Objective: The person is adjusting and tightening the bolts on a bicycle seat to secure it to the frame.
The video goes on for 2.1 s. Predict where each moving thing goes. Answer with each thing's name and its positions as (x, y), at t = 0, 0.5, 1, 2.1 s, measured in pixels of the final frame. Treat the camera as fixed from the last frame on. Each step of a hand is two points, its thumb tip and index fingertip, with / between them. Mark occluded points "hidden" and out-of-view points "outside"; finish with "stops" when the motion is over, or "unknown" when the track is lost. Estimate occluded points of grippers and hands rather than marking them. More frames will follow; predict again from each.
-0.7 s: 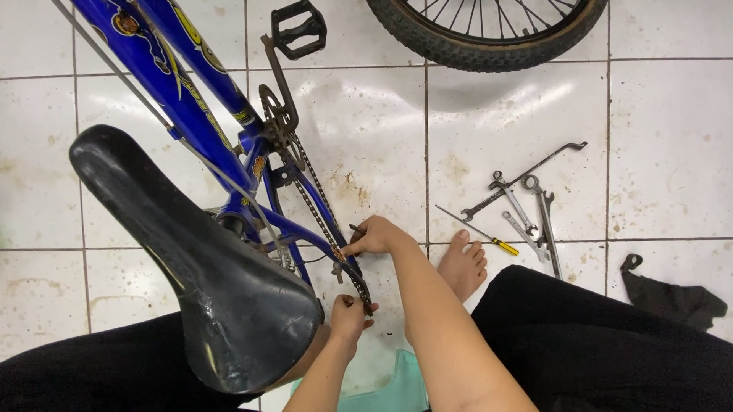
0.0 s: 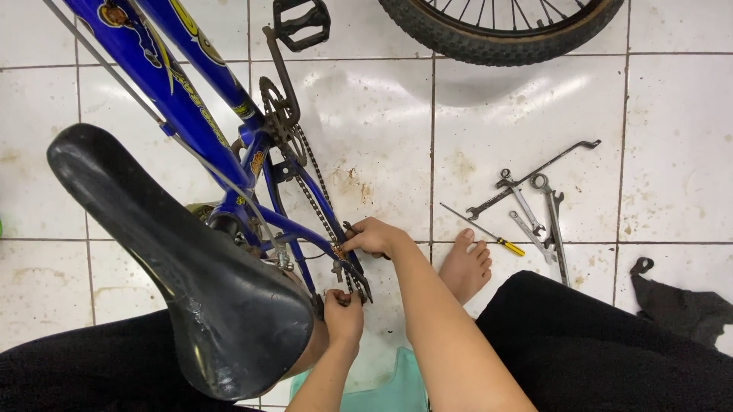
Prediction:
right hand: (343, 249)/(353, 243) (323, 230)/(331, 248) (326, 230)/(341, 247) (333, 233)/(343, 242)

